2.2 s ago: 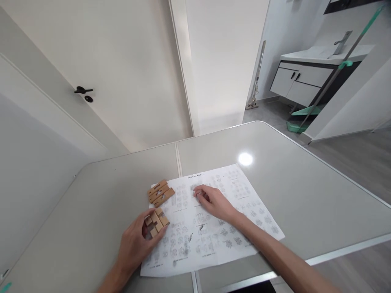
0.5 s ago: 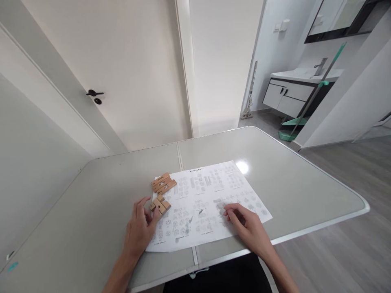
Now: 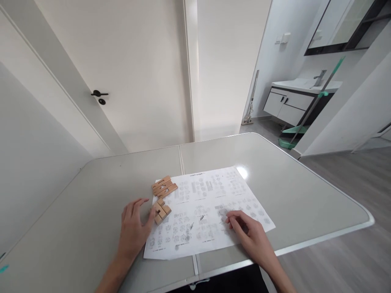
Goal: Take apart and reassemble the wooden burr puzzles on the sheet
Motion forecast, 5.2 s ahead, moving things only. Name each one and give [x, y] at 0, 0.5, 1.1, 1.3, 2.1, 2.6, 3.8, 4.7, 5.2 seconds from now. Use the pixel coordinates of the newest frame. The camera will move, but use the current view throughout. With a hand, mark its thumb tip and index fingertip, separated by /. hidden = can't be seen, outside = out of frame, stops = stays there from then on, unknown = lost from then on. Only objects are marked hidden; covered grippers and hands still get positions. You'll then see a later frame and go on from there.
flat notched brown wooden slat: [162, 181] [164, 180] [166, 180] [167, 180] [184, 185] [208, 202] [204, 195] [205, 190] [205, 192]
flat notched brown wooden slat: [168, 190] [169, 190] [170, 190] [170, 190] [184, 199] [209, 222] [217, 222] [210, 202] [210, 203]
flat notched brown wooden slat: [165, 186] [166, 185] [168, 185] [169, 185] [186, 191] [209, 211] [206, 217] stops
left hand: [153, 207]/[149, 200] [166, 190]/[162, 186] unknown
right hand: [231, 217]/[227, 220] [231, 217]/[226, 220] [232, 217]/[227, 221] [231, 217]/[227, 220] [232, 217]/[227, 220] [230, 219]/[226, 219] [225, 223]/[221, 225] [218, 209]/[212, 209] [218, 210]/[213, 212]

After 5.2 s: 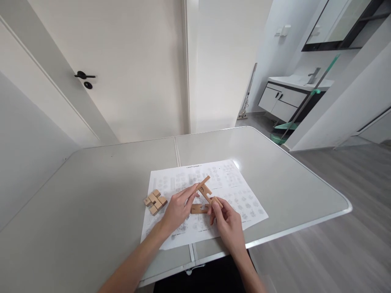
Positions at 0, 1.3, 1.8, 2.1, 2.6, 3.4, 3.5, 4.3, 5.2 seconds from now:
flat notched brown wooden slat: [201, 184] [205, 185] [212, 195] [213, 195] [211, 197] [213, 196] [213, 196] [220, 193] [205, 198]
flat notched brown wooden slat: [206, 195] [207, 194] [208, 191] [208, 191] [207, 192] [208, 192] [211, 189] [218, 186] [209, 203]
flat notched brown wooden slat: [200, 208] [200, 208] [200, 208] hidden hidden hidden hidden [201, 202] [196, 200]
left hand: [196, 195]/[201, 183] [198, 198]/[204, 183] [203, 204]/[211, 191] [205, 204]/[213, 193] [204, 205]/[212, 193] [204, 204]/[212, 194] [204, 204]/[207, 191] [202, 205]/[199, 207] [201, 179]/[191, 193]
right hand: [215, 201]/[208, 203] [215, 200]/[208, 201] [214, 201]/[210, 206] [214, 202]/[209, 205] [211, 203]/[208, 204] [212, 203]/[209, 203] [216, 201]/[211, 203] [222, 199]/[217, 202] [208, 208]/[201, 209]

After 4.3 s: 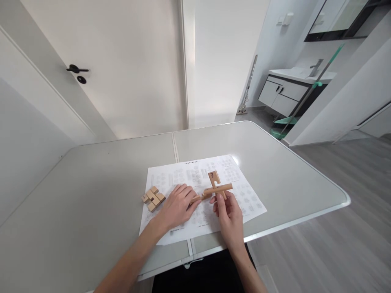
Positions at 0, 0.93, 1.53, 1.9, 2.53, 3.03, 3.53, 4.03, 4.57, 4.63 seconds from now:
flat notched brown wooden slat: [218, 189] [203, 195] [195, 198] [190, 195] [189, 195] [195, 194] [200, 194] [199, 193] [213, 188] [213, 188]
flat notched brown wooden slat: [216, 182] [207, 199] [202, 201] [199, 201] [198, 200] [202, 199] [196, 197] [196, 198] [206, 188] [206, 188]
flat notched brown wooden slat: [199, 198] [194, 196] [195, 200] [190, 199] [189, 199] [194, 199] [199, 200] [200, 200] [211, 191] [211, 191]
left hand: [200, 201]/[196, 203] [198, 176]/[188, 189] [201, 179]/[190, 191] [197, 177]/[186, 189] [195, 177]/[186, 190] [196, 182]/[197, 191] [199, 214]/[201, 185] [201, 214]/[201, 185] [208, 201]/[206, 206] [209, 202]/[207, 206]
right hand: [220, 195]/[215, 198] [205, 204]/[199, 205] [204, 206]/[196, 203] [204, 205]/[196, 201] [204, 204]/[196, 202] [205, 203]/[197, 201] [206, 201]/[199, 201] [207, 202]/[199, 201] [217, 196]/[209, 195] [217, 195]/[210, 194]

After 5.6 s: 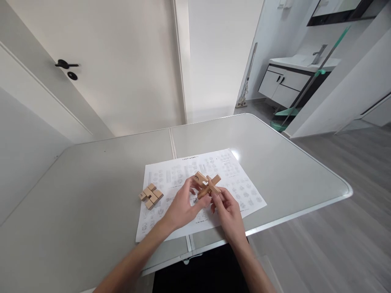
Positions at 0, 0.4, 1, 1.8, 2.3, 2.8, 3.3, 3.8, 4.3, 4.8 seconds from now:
flat notched brown wooden slat: [211, 185] [209, 186] [207, 183] [214, 174] [223, 153] stops
flat notched brown wooden slat: [205, 182] [202, 182] [203, 182] [212, 172] [222, 152] [223, 153] [227, 155] stops
flat notched brown wooden slat: [209, 186] [209, 187] [205, 185] [213, 176] [223, 155] stops
notched pale wooden block: [147, 200] [147, 200] [147, 200] [147, 200] [140, 203] [139, 199] [139, 199] [153, 190] [184, 191] [181, 189]
notched pale wooden block: [151, 195] [151, 195] [151, 195] [148, 197] [146, 197] [146, 195] [145, 194] [159, 186] [192, 187] [189, 193]
notched pale wooden block: [156, 191] [156, 191] [156, 191] [152, 192] [151, 192] [150, 191] [151, 190] [164, 183] [196, 186] [195, 186]
left hand: [209, 196]/[203, 182] [217, 191]/[211, 172] [212, 190]/[207, 172] [177, 186]/[177, 173] [160, 201]/[156, 182] [158, 196]/[151, 181] [158, 196]/[149, 181] [170, 191]/[164, 177] [202, 199]/[200, 178] [193, 201]/[190, 181]
right hand: [214, 192]/[208, 191] [212, 193]/[210, 202] [215, 192]/[214, 202] [223, 176]/[224, 188] [227, 152]/[231, 162] [227, 153]/[231, 163] [237, 152]/[241, 160] [219, 164]/[225, 172] [204, 181]/[206, 180] [201, 196]/[197, 177]

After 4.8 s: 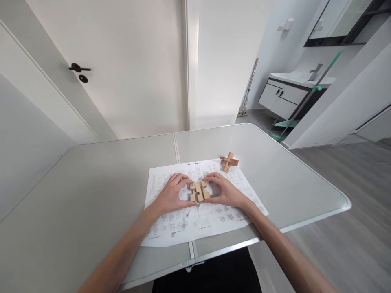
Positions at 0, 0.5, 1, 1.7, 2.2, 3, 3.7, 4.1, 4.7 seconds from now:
notched pale wooden block: [192, 192] [189, 186] [188, 187] [178, 176] [172, 172] [173, 174] [185, 188] [187, 189] [187, 195]
notched pale wooden block: [205, 190] [211, 180] [205, 183] [189, 194] [190, 190] [192, 179] [189, 185] [191, 188] [192, 189]
left hand: [197, 206]/[195, 185] [196, 196]/[193, 178] [198, 199]/[193, 180] [182, 174]/[186, 183] [179, 173]/[182, 177] [183, 175]/[185, 176] [197, 195]/[196, 176] [200, 200]/[197, 180] [201, 202]/[199, 182]
right hand: [205, 201]/[202, 182] [213, 188]/[204, 175] [209, 185]/[202, 181] [193, 189]/[194, 183] [191, 195]/[191, 193] [196, 184]/[197, 184] [202, 180]/[202, 185] [204, 179]/[205, 191] [197, 186]/[197, 188]

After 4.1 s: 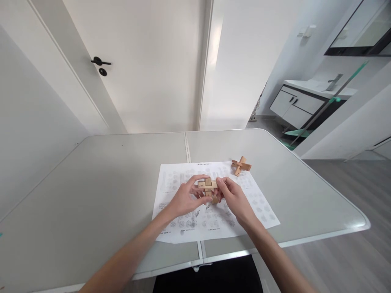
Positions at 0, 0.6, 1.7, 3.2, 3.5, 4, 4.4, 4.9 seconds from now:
notched pale wooden block: [208, 186] [209, 191] [198, 175] [207, 186] [210, 190] [210, 191] [211, 193] [208, 192]
notched pale wooden block: [215, 199] [215, 199] [215, 199] [219, 189] [218, 191] [217, 192] [218, 194] [215, 191]
notched pale wooden block: [207, 186] [208, 187] [200, 176] [206, 184] [205, 187] [206, 188] [209, 189] [207, 187]
left hand: [213, 199]/[210, 179] [214, 201]/[212, 181] [207, 184]/[200, 173] [213, 197]/[208, 180] [216, 202]/[211, 182] [215, 203]/[211, 182] [217, 206]/[211, 184] [207, 187]/[211, 181]
right hand: [219, 178]/[218, 191] [211, 184]/[208, 187] [217, 189]/[219, 187] [215, 196]/[219, 186] [216, 196]/[215, 186] [223, 190]/[214, 184] [223, 190]/[215, 183] [219, 190]/[212, 182]

